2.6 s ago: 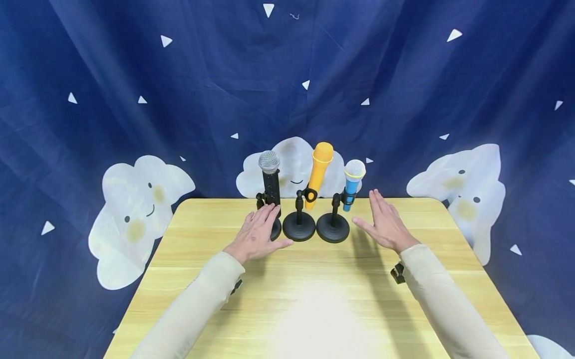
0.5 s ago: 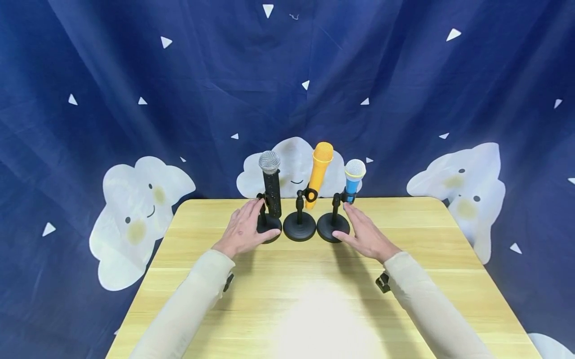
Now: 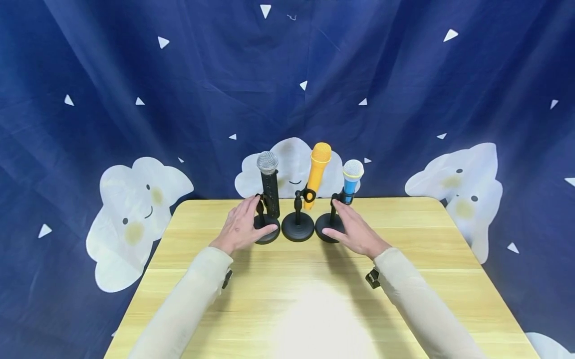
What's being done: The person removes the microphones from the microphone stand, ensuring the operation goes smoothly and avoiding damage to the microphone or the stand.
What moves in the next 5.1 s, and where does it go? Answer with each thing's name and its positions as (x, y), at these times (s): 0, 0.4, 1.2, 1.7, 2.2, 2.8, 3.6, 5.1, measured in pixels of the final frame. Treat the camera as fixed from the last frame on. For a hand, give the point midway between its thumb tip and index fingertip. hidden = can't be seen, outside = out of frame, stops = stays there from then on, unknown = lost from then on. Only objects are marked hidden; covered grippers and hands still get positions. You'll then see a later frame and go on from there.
right hand: (328, 215) (325, 213) (318, 210) (313, 208) (306, 205) (297, 202) (288, 195) (276, 185)

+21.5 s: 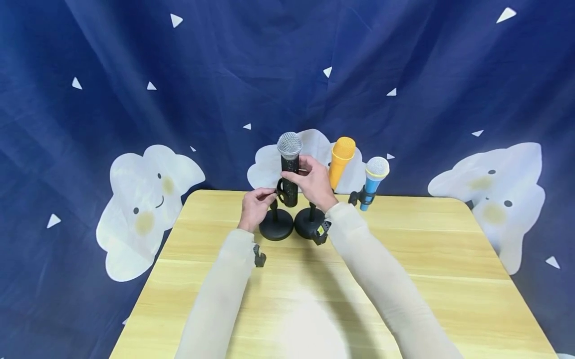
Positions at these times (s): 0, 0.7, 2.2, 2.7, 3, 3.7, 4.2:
black microphone with silver mesh head: (290, 171) (296, 159) (298, 176) (300, 181) (299, 186) (295, 199) (295, 205)
right hand: (286, 167) (289, 157) (294, 168) (295, 174) (295, 177) (290, 189) (290, 195)

